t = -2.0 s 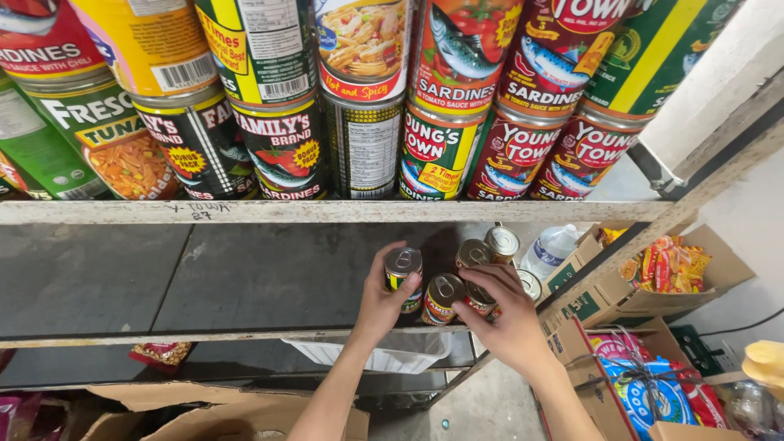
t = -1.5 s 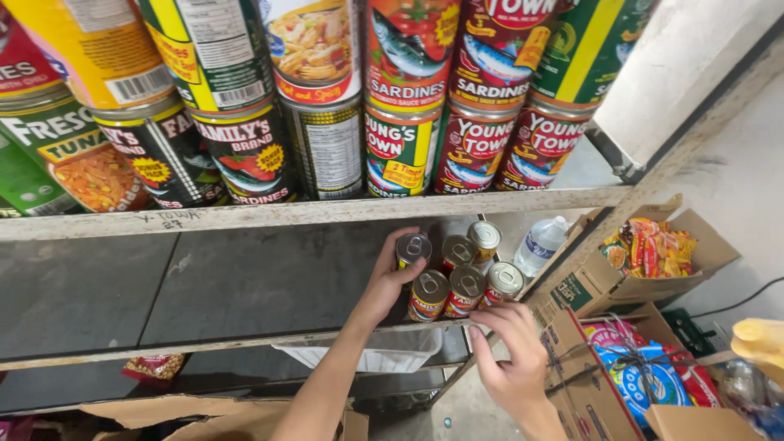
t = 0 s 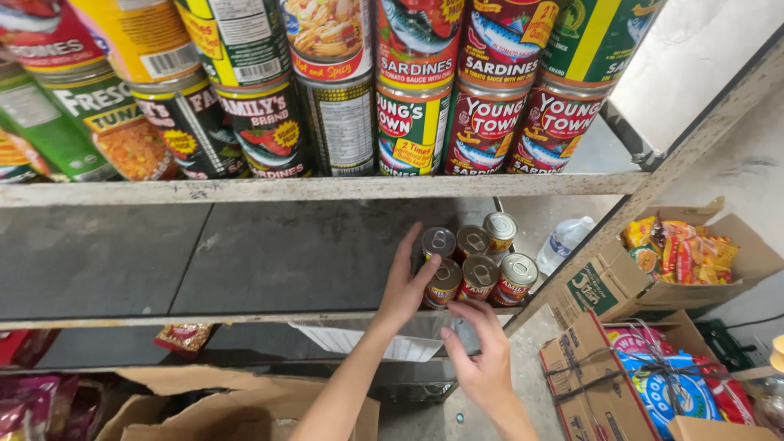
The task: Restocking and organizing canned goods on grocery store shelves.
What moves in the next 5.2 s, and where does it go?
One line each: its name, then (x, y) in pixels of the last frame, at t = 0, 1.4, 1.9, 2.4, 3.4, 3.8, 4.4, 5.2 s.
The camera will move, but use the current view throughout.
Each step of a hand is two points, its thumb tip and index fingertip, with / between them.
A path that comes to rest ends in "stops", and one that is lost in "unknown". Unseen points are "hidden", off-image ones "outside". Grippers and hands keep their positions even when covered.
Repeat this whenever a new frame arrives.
left hand: (436, 259)/(417, 225) outside outside unknown
right hand: (445, 333)/(452, 308) outside outside outside outside outside outside unknown

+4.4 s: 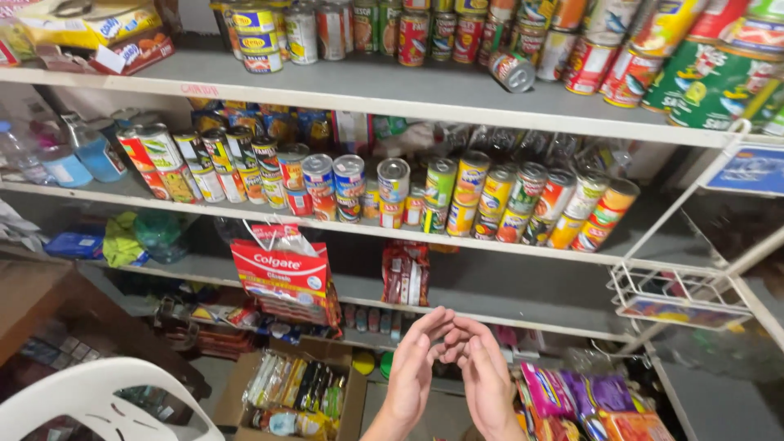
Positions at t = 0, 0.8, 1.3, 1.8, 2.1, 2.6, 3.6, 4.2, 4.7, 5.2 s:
green and yellow Young's Town sardine can: hidden outside outside outside outside (505, 4) (484, 33) (379, 142) (262, 247) (209, 331)
orange can: (571, 12) (571, 12) (571, 12) outside (559, 1) (562, 2) (552, 33) (447, 164) (332, 244) (268, 302)
left hand: (422, 336)/(441, 311) (459, 170)/(466, 147) (509, 46)/(508, 25) (509, 30)/outside (508, 37)/outside (508, 39)/outside (510, 10)/outside (389, 117)/(383, 113) (280, 230)/(265, 221) (192, 312)/(169, 321)
right hand: (478, 337)/(456, 321) (472, 182)/(473, 164) (516, 61)/(518, 46) (525, 28)/outside (535, 26)/outside (535, 25)/outside (541, 20)/outside (461, 124)/(433, 109) (336, 208)/(302, 203) (263, 263)/(221, 282)

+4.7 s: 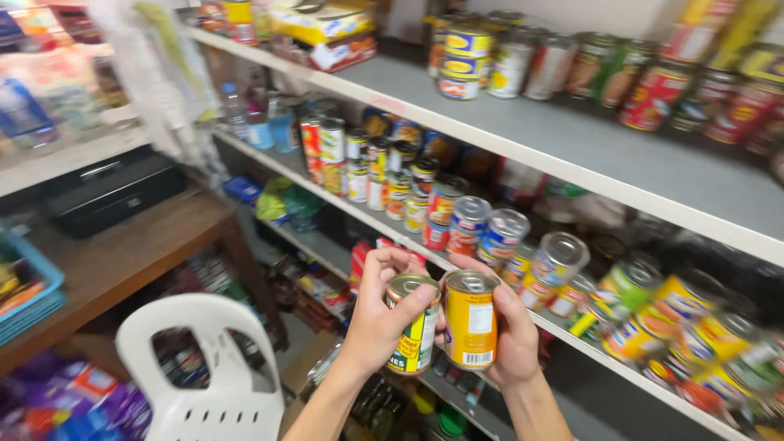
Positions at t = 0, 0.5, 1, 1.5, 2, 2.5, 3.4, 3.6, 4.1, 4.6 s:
green and yellow Young's Town sardine can: (410, 326) (312, 379) outside outside outside hidden hidden hidden hidden hidden
orange can: (472, 318) (364, 361) (323, 419) outside outside hidden hidden hidden hidden hidden
left hand: (426, 290)/(410, 266) (301, 337)/(277, 330) (233, 432)/(241, 429) outside outside unknown
right hand: (501, 288)/(456, 257) (387, 310)/(337, 308) (328, 360)/(282, 375) outside outside unknown

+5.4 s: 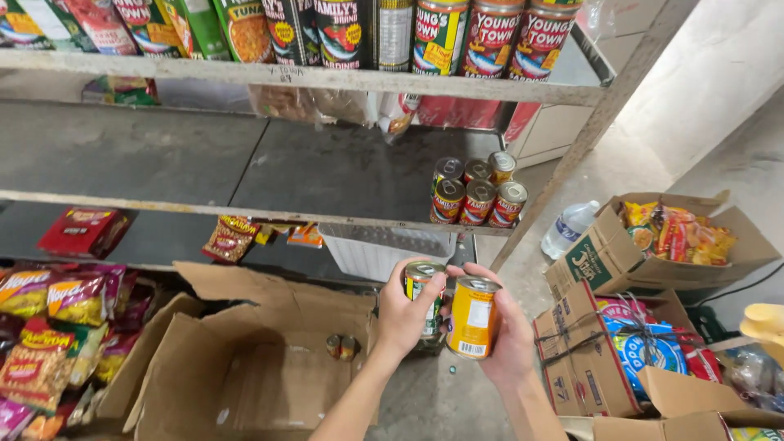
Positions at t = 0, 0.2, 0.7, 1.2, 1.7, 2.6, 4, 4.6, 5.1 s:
green and yellow Young's Town sardine can: (424, 299) (424, 295) (403, 270) (398, 233) (403, 184) (420, 170) (424, 182) stops
orange can: (473, 316) (472, 310) (445, 288) (441, 256) (442, 217) (432, 218) (433, 208) (427, 205) (426, 206)
left hand: (439, 278)/(430, 264) (441, 273)/(433, 260) (416, 250)/(400, 235) (410, 214)/(392, 208) (414, 168)/(397, 163) (429, 170)/(414, 151) (436, 222)/(416, 183) (430, 216)/(405, 179) (431, 221)/(407, 181)
right hand: (504, 293)/(469, 266) (501, 285)/(469, 259) (454, 275)/(448, 244) (452, 236)/(442, 220) (441, 202)/(446, 189) (422, 210)/(438, 187) (427, 209)/(440, 191) (429, 215)/(436, 200) (431, 219)/(435, 204)

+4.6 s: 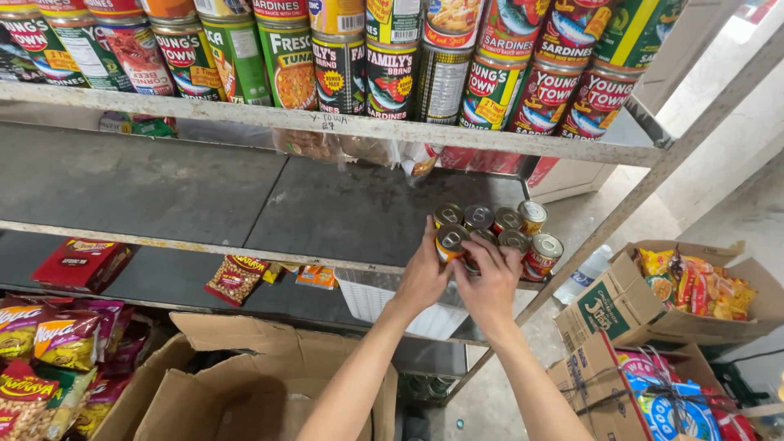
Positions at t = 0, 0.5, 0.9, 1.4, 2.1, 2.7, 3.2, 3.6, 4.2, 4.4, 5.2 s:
left hand: (456, 260)/(426, 215) (457, 266)/(429, 217) (457, 270)/(426, 223) (416, 307)/(412, 281) outside/(256, 434) outside outside outside outside outside outside
right hand: (456, 262)/(466, 244) (458, 266)/(464, 247) (459, 272)/(463, 244) (445, 322)/(448, 298) (322, 429)/(300, 418) outside outside outside outside outside outside

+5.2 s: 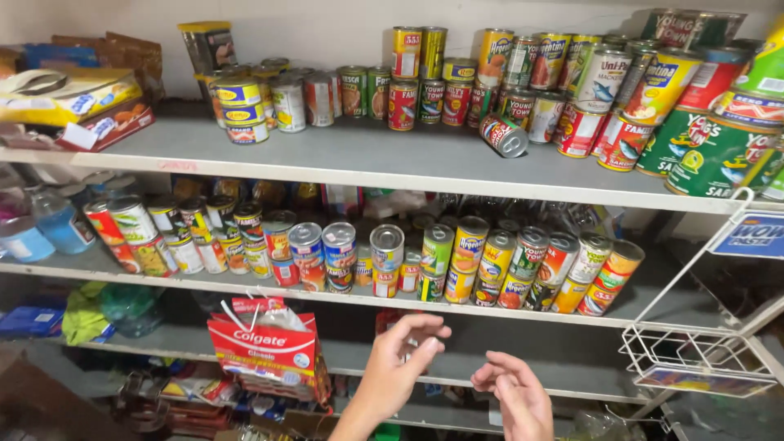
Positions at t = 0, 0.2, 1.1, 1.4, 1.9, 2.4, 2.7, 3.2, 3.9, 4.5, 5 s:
green and red can with silver pull-tab lid: (503, 136) (503, 136) (500, 122) (499, 118) (495, 125) (495, 128) (494, 120) (489, 107) (480, 109) (486, 112) (477, 99)
green Young's Town sardine can with yellow stripe: (516, 107) (516, 107) (516, 107) (516, 107) (516, 107) (516, 107) (516, 107) (516, 107) (519, 92) (546, 70) (748, 280)
left hand: (435, 342)/(439, 322) (447, 283)/(450, 266) (498, 140)/(504, 90) (501, 144)/(509, 98) (504, 148)/(501, 102) (496, 147)/(499, 114) (501, 130)/(495, 97) (497, 105)/(486, 87) (510, 104)/(473, 89) (505, 117)/(477, 78) (501, 105)/(455, 61)
right hand: (503, 378)/(491, 354) (496, 347)/(488, 327) (522, 93)/(520, 74) (519, 97)/(510, 68) (520, 106)/(513, 81) (517, 113)/(515, 85) (516, 116)/(514, 88) (517, 119)/(517, 92) (513, 117)/(525, 95) (550, 62)/(597, 37) outside/(766, 243)

